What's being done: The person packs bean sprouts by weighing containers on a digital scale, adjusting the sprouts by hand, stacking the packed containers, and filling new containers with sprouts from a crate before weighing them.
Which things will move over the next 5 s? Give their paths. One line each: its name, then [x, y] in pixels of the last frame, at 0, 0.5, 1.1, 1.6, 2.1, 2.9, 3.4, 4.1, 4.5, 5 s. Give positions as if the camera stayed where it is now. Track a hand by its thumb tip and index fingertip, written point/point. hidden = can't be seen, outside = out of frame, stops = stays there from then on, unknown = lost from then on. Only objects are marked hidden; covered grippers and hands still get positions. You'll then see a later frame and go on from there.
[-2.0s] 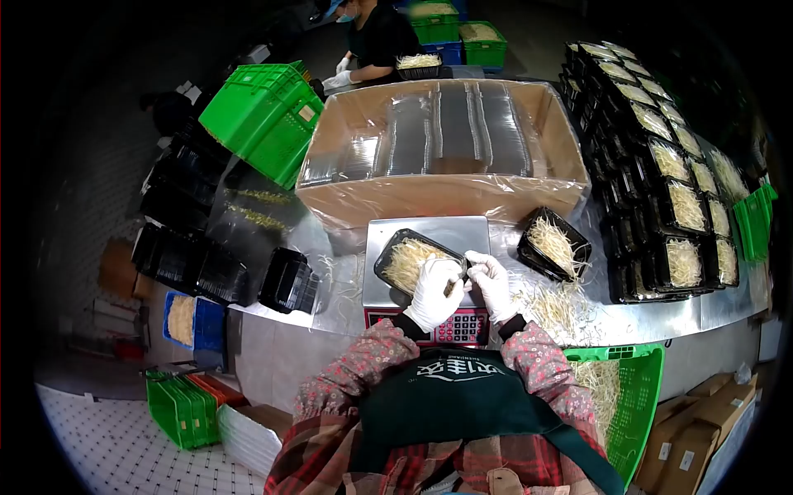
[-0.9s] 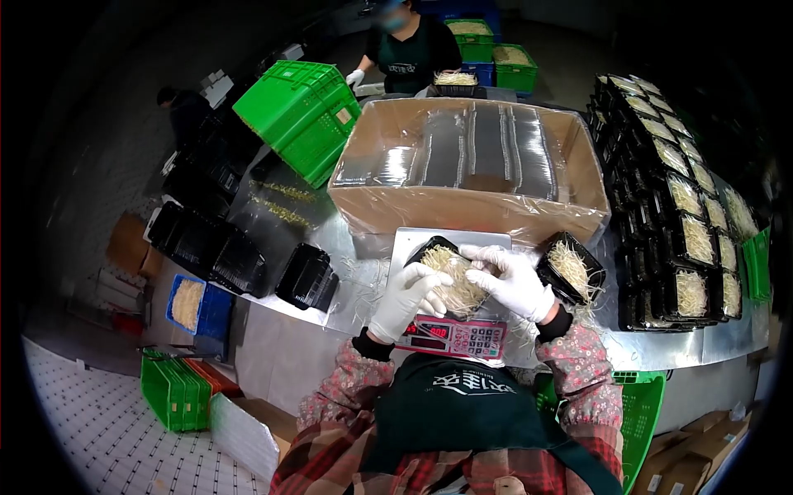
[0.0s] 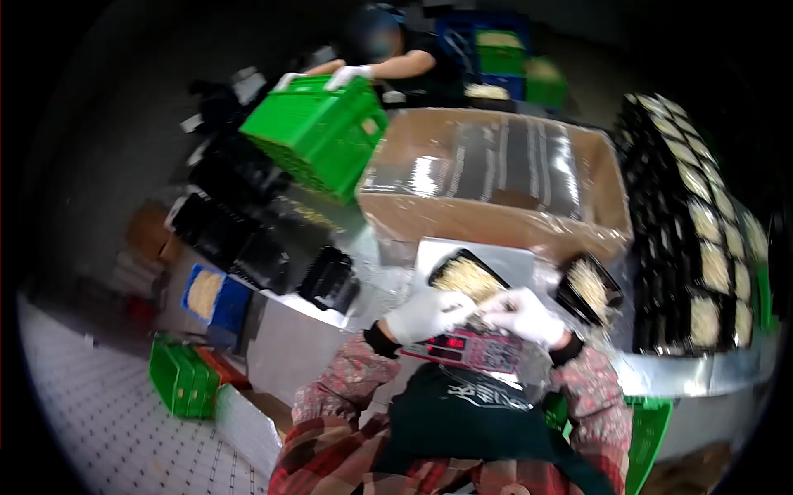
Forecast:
clear plastic lid: [498, 361] [489, 376] [465, 381] [464, 383] [465, 385] [464, 386] [464, 387] [456, 386] [455, 364] [463, 370]
left hand: [467, 308]/[471, 306] [450, 348]/[450, 344] [435, 358]/[442, 356] [433, 355]/[427, 357] [432, 364]/[427, 364] [429, 362]/[424, 365] [426, 366]/[422, 365] [430, 358]/[424, 355] [422, 315]/[433, 318] [432, 323]/[437, 319]
right hand: [486, 321]/[479, 316] [470, 344]/[467, 342] [456, 352]/[457, 348] [449, 352]/[449, 350] [448, 359]/[449, 355] [447, 360]/[448, 357] [446, 362]/[448, 360] [440, 358]/[440, 353] [453, 325]/[449, 320] [449, 330]/[449, 322]

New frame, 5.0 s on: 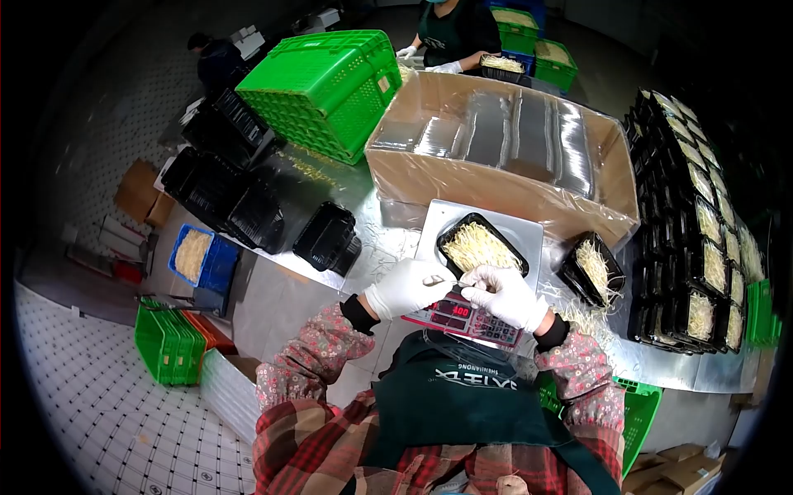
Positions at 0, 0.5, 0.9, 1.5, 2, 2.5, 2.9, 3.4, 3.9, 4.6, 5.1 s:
black tray of bean sprouts: [481, 250] [481, 250] [481, 250] [481, 250] [481, 250] [497, 256] [500, 256] [494, 255] [494, 258] [497, 254] [497, 251]
clear plastic lid: [477, 338] [475, 350] [475, 345] [503, 262] [500, 212] [499, 227] [504, 248] [496, 254] [495, 257] [500, 253] [499, 250]
left hand: [448, 286]/[452, 282] [444, 302]/[440, 303] [448, 297]/[450, 296] [445, 258]/[467, 280] [405, 189]/[414, 180] [441, 240]/[444, 230] [452, 244]/[459, 234] [462, 222]/[458, 217] [460, 231]/[460, 220] [458, 275]/[457, 277] [455, 261]/[454, 265]
right hand: [466, 294]/[464, 286] [461, 311]/[460, 309] [464, 307]/[464, 300] [525, 251]/[520, 235] [552, 237]/[557, 216] [541, 250]/[545, 234] [543, 232]/[535, 224] [531, 237]/[535, 237] [529, 237]/[528, 241] [530, 281]/[531, 282] [528, 280]/[531, 279]

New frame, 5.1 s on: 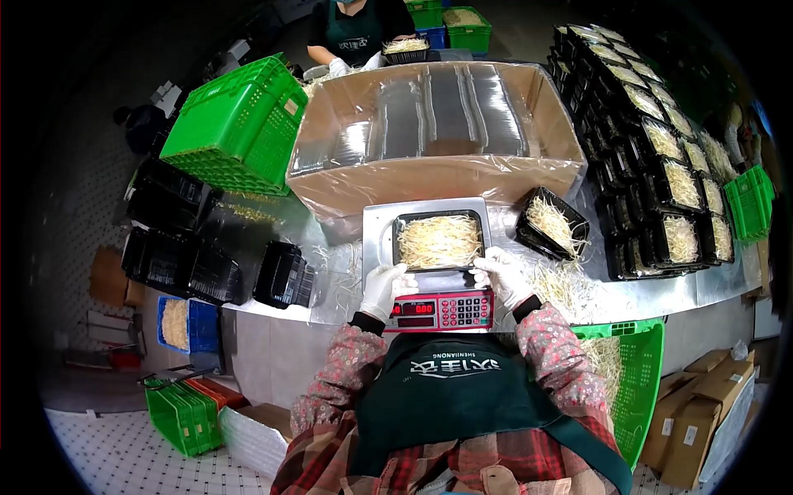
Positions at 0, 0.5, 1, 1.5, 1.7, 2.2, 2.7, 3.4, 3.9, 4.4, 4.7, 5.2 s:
black tray of bean sprouts: [437, 241] [438, 240] [436, 247] [652, 217] [697, 237] stops
clear plastic lid: [437, 241] [438, 240] [436, 245] [654, 215] [697, 236] stops
left hand: [399, 264]/[400, 268] [419, 268]/[443, 283] [428, 263]/[444, 274] [453, 251]/[467, 262] [469, 251]/[479, 261] [545, 229]/[554, 221] [632, 206]/[617, 197] [691, 205]/[696, 199] [692, 178]/[698, 168] [613, 191]/[613, 205] [631, 193]/[634, 212] [631, 205]/[629, 222]
right hand: [479, 260]/[483, 258] [458, 212]/[468, 204] [432, 219]/[439, 198] [663, 251]/[667, 247] [699, 249]/[699, 255] [673, 303]/[672, 302] [704, 294]/[718, 296] [686, 230]/[700, 225] [708, 241]/[727, 232] [625, 275]/[610, 288] [635, 268]/[632, 265] [644, 272]/[638, 267]

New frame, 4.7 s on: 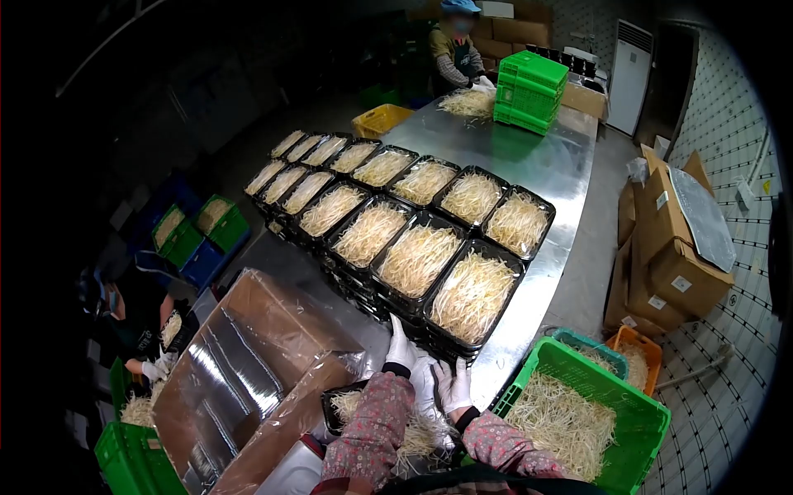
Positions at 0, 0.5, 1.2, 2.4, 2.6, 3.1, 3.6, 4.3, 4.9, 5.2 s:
black tray of bean sprouts: [473, 295] [483, 285] [509, 242] [521, 217] stops
clear plastic lid: [473, 295] [483, 285] [509, 242] [521, 216] stops
stacks of packed sprout trays: [458, 270] [468, 263] [486, 235] [500, 218] stops
stacks of packed sprout trays: [364, 225] [364, 225] [364, 225] [364, 225] [364, 225] [364, 225] [374, 226] [401, 199] [416, 188] [418, 185]
left hand: [391, 311]/[417, 308] [408, 307]/[426, 311] [442, 281]/[449, 285] [458, 277]/[453, 287] [404, 320]/[402, 312] [323, 281]/[332, 284] [338, 288]/[338, 280] [369, 266]/[358, 257] [392, 241]/[378, 238] [395, 238]/[380, 234]
right hand: [460, 359]/[461, 348] [474, 348]/[469, 341] [500, 310]/[496, 304] [509, 291]/[508, 294] [478, 313]/[486, 308] [375, 327]/[395, 319] [379, 316]/[393, 300] [404, 280]/[418, 273] [425, 260]/[426, 256] [428, 257]/[425, 252]

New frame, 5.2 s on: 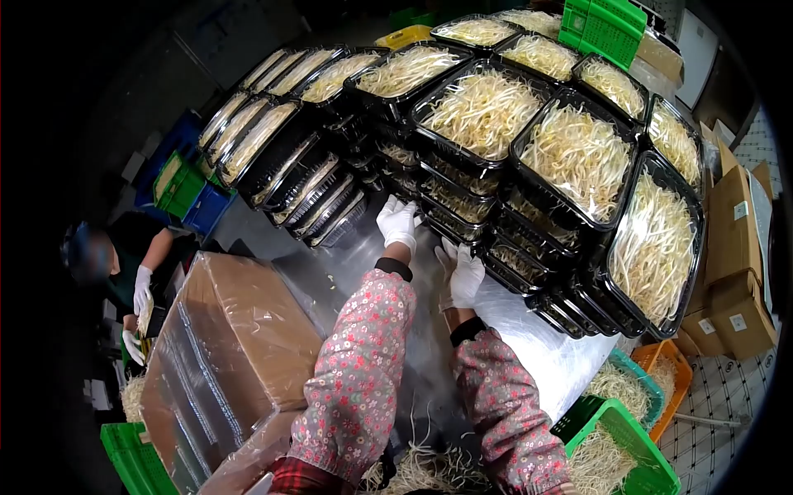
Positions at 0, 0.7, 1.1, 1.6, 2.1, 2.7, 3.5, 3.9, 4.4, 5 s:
black tray of bean sprouts: outside outside outside outside outside [346, 451] stops
stacks of packed sprout trays: [456, 124] [459, 140] stops
handful of bean sprouts: hidden hidden hidden hidden hidden outside outside [607, 489] [584, 491] outside
left hand: [413, 204]/[392, 194] [400, 322]/[369, 297] [399, 412]/[401, 397] outside [351, 483]/[347, 473] outside outside/[550, 476] outside outside [319, 494]/[304, 481]
right hand: [463, 245]/[458, 234] [441, 311]/[434, 298] [408, 406]/[404, 409] outside outside outside outside/[565, 483] outside/[603, 489] outside/[604, 470] outside/[584, 477]

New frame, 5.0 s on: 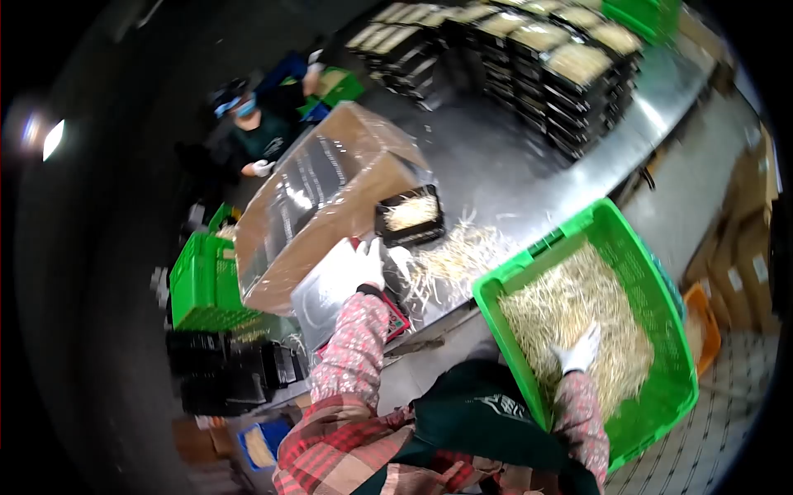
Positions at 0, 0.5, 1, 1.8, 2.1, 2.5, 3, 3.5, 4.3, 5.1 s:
black tray of bean sprouts: [410, 214] [409, 213] [325, 278] [318, 285] [325, 283] [322, 282] [319, 285] stops
handful of bean sprouts: [570, 332] [571, 335] [445, 269] [306, 287] [317, 285] [317, 282] [311, 285] stops
left hand: [377, 252]/[369, 240] [379, 223]/[376, 217] [305, 296]/[306, 289] [311, 292]/[301, 274] [315, 293]/[307, 274] [318, 293]/[310, 274] [279, 303]/[271, 291] [313, 289]/[301, 273] [296, 309]/[267, 293] [318, 298]/[294, 275]
right hand: [557, 346]/[598, 320] [571, 354]/[596, 332] [456, 287]/[467, 245] [328, 297]/[309, 264] [340, 272]/[331, 257] [338, 266]/[343, 264] [413, 234]/[402, 214] [309, 282]/[310, 266] [367, 241]/[360, 196] [318, 241]/[324, 235]

